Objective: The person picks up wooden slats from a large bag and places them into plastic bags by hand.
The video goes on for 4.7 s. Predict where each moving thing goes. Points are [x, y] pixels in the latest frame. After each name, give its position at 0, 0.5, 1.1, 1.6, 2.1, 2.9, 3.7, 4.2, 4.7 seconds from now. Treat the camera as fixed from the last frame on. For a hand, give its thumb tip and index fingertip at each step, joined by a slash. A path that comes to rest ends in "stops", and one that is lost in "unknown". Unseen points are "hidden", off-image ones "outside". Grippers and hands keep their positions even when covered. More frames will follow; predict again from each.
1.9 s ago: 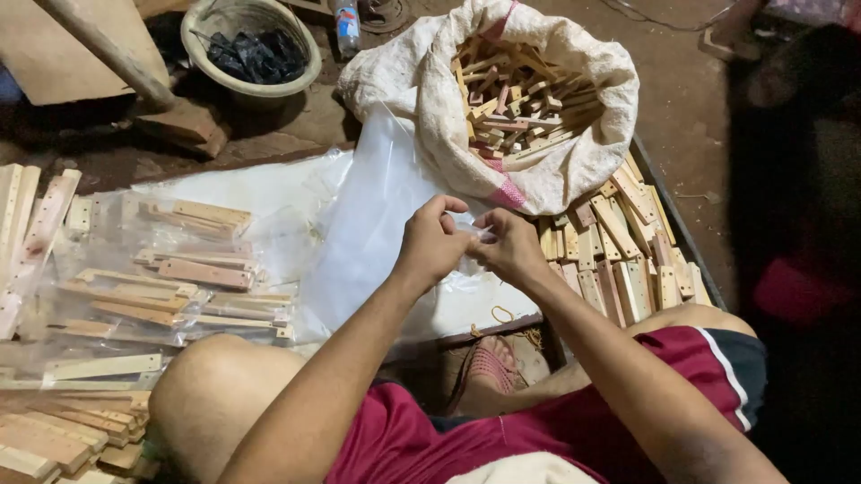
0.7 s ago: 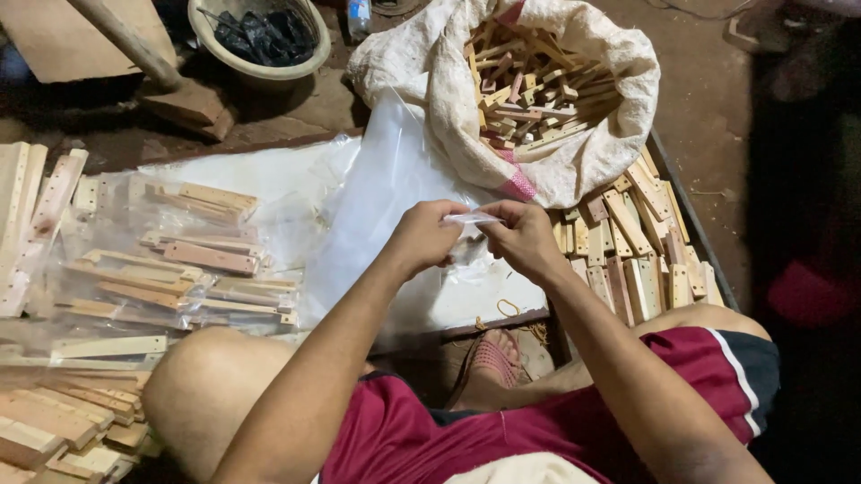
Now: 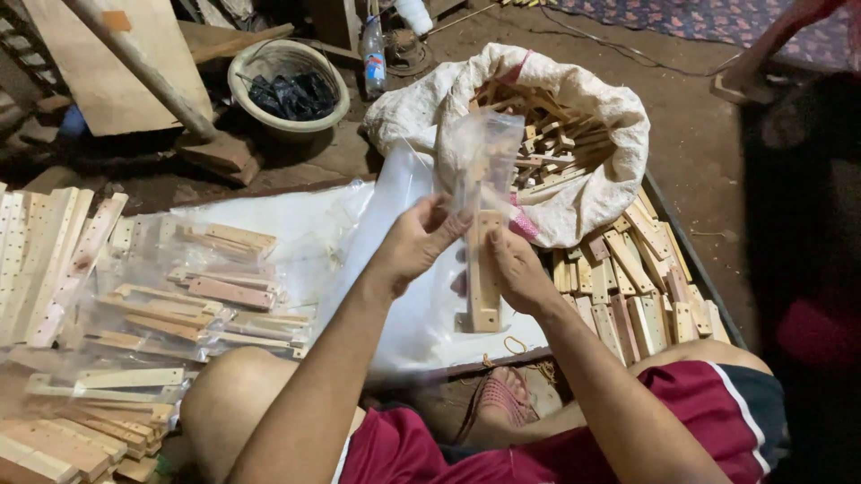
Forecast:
clear plastic bag packed with wooden parts: [482, 229] [477, 208] [484, 206] [464, 230] [459, 240] [423, 240] [117, 363] [136, 346] [213, 380]
left hand: [475, 211]/[451, 198] [474, 234]/[473, 218] [481, 229]/[472, 208] [466, 195]/[455, 188] [420, 155]/[427, 157] [358, 158]/[338, 159] [151, 363]/[132, 375] [169, 349]/[135, 372] [424, 215]/[404, 210]
right hand: [494, 228]/[465, 260] [470, 260]/[473, 255] [478, 260]/[482, 250] [457, 291]/[467, 280] [466, 304]/[473, 294] [426, 300]/[436, 296] [196, 364]/[185, 359] [220, 360]/[218, 353] [531, 209]/[540, 211]

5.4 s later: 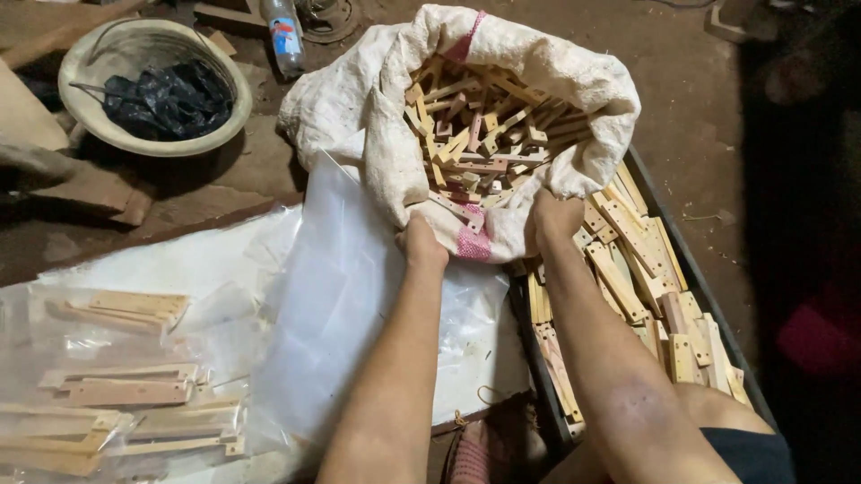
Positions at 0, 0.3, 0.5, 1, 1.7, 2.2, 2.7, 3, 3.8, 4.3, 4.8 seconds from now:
white woven sack of wooden slats: [491, 134] [495, 136] [490, 137] [491, 135] [479, 114] [499, 70] [514, 111] [498, 241] [487, 239] [484, 266] [487, 246]
left hand: [415, 201]/[410, 221] [452, 198]/[451, 210] [433, 196]/[434, 204] [423, 184]/[433, 186] [436, 172]/[442, 176] [423, 104]/[429, 98] [422, 149]/[417, 167] [429, 323]/[415, 320] [427, 349]/[409, 357] [427, 340]/[385, 346] [374, 267]/[355, 252]
right hand: [539, 193]/[555, 198] [545, 169]/[554, 184] [510, 195]/[542, 204] [540, 163]/[535, 182] [522, 98]/[546, 106] [597, 53]/[594, 44] [622, 112]/[625, 115] [584, 300]/[574, 302] [630, 155]/[641, 158] [631, 297]/[626, 273] [573, 259]/[580, 215]

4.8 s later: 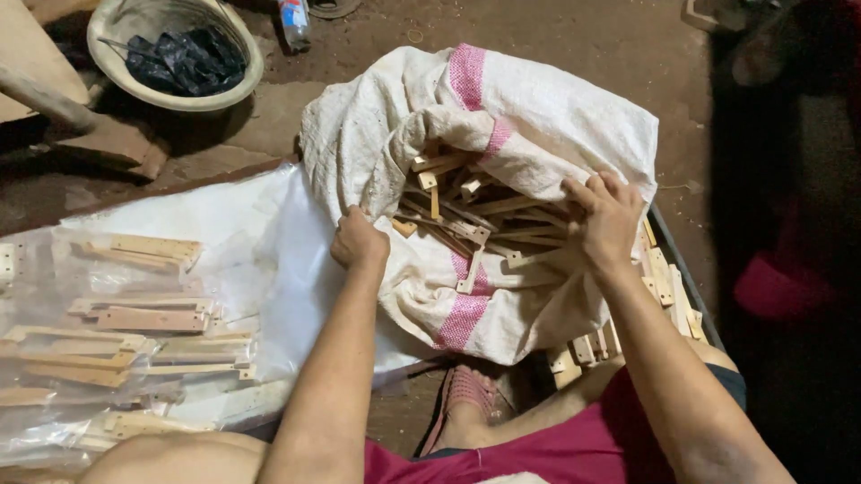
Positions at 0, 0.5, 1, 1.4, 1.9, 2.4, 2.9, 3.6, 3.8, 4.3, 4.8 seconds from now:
white woven sack of wooden slats: [484, 204] [485, 201] [487, 200] [483, 210] [483, 210] [483, 210] [483, 210] [483, 210] [483, 210] [483, 210] [476, 189]
clear plastic bag: hidden hidden hidden hidden hidden [397, 306] [386, 282] [426, 286] [424, 293] [440, 283] [446, 281]
left hand: [375, 231]/[357, 217] [432, 239]/[410, 210] [434, 237]/[413, 200] [337, 278]/[334, 275] [332, 301]/[335, 300] [387, 281]/[389, 270] [355, 250]/[343, 242] [400, 300]/[414, 274] [392, 293]/[405, 271] [437, 275]/[440, 278] [442, 253]/[441, 258]
right hand: [558, 223]/[566, 183] [543, 141]/[545, 93] [568, 183]/[582, 158] [370, 328]/[361, 306] [368, 307]/[374, 315] [434, 228]/[418, 235] [416, 316]/[420, 321] [491, 237]/[447, 226] [458, 265]/[453, 255] [456, 277]/[467, 268] [516, 246]/[520, 270]

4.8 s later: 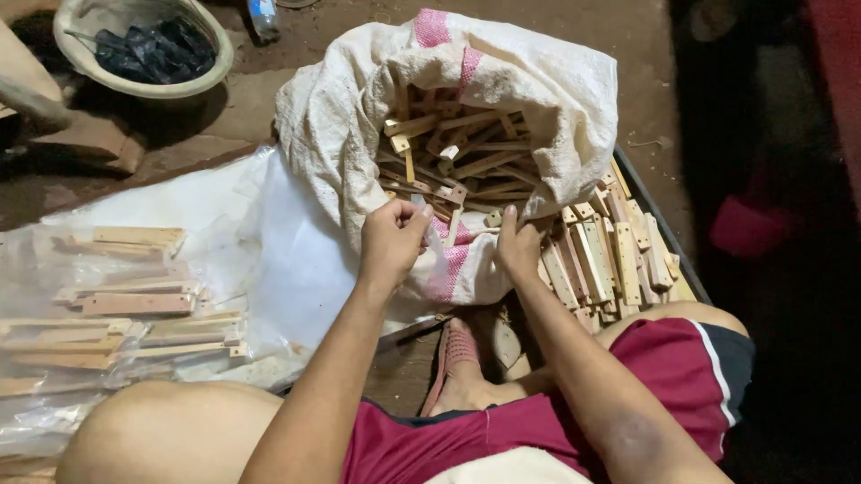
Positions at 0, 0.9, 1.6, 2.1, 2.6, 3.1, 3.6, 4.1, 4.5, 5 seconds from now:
clear plastic bag: [433, 239] [519, 259] [466, 229] [468, 187] [438, 193] [441, 194] [455, 207] [504, 199] [536, 193] [436, 222]
flat wooden slat with holes: hidden [615, 225] [515, 233] [539, 231] [528, 213] [475, 210] [486, 218] [562, 194] [590, 187] [508, 213]
left hand: [428, 212]/[427, 218] [528, 224]/[520, 223] [467, 192]/[462, 192] [438, 159]/[444, 162] [389, 195]/[379, 205] [445, 190]/[435, 208] [456, 200]/[441, 205] [422, 200]/[441, 216] [449, 218]/[456, 216] [430, 201]/[411, 217]
right hand: [499, 208]/[506, 234] [607, 233]/[620, 237] [480, 223]/[487, 220] [531, 182]/[520, 211] [516, 171]/[516, 185] [431, 229]/[439, 219] [446, 231]/[452, 218] [562, 137]/[548, 153] [606, 121]/[609, 140] [461, 228]/[476, 210]

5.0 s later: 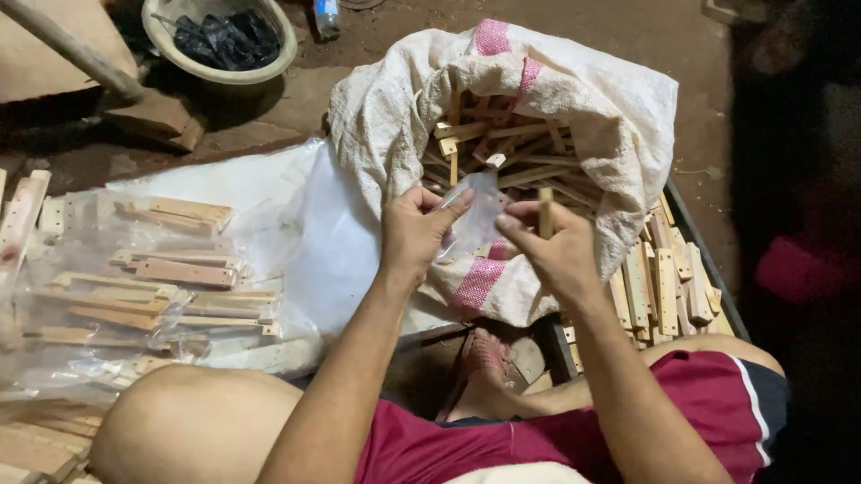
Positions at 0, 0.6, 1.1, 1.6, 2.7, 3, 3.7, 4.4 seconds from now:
clear plastic bag: [474, 219] [487, 230] [502, 216] [498, 207] [554, 158] [528, 159] [471, 160] [478, 196]
flat wooden slat with holes: [545, 218] [517, 206] [595, 188] [526, 189] [506, 208] [477, 199] [427, 197] [430, 222]
left hand: [470, 198]/[449, 213] [477, 200]/[473, 211] [477, 204]/[478, 202] [487, 168]/[492, 170] [458, 186]/[467, 177] [425, 162]/[428, 163] [374, 157]/[374, 159] [379, 182]/[376, 177]
right hand: [497, 227]/[513, 212] [474, 228]/[496, 191] [624, 127]/[583, 142] [512, 217]/[524, 205] [618, 144]/[619, 118] [604, 159]/[602, 136] [527, 207]/[551, 210] [548, 144]/[544, 192]

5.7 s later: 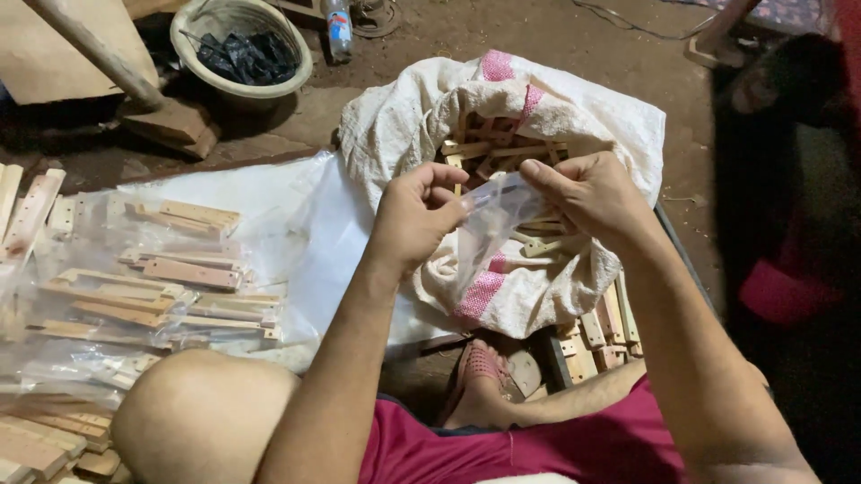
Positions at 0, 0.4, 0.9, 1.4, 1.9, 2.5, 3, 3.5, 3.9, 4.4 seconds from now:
clear plastic bag: [490, 229] [500, 221] [536, 202] [562, 200] [559, 201] [549, 202] [525, 201] [534, 184] [525, 183] [497, 206]
flat wooden slat with holes: hidden hidden hidden [618, 269] [734, 154] hidden hidden [479, 197] [472, 209] hidden
left hand: [463, 210]/[466, 178] [488, 197]/[488, 200] [515, 184]/[507, 187] [548, 184]/[543, 187] [542, 185]/[538, 190] [537, 181]/[533, 186] [451, 151]/[428, 155] [404, 166]/[420, 162] [417, 181]/[430, 189] [426, 159]/[427, 176]
right hand: [522, 164]/[552, 213] [505, 187]/[537, 216] [583, 167]/[585, 170] [600, 275]/[630, 281] [756, 154]/[758, 158] [539, 217]/[547, 208] [557, 165]/[549, 161] [611, 152]/[599, 145] [576, 129]/[567, 139] [490, 164]/[484, 169]

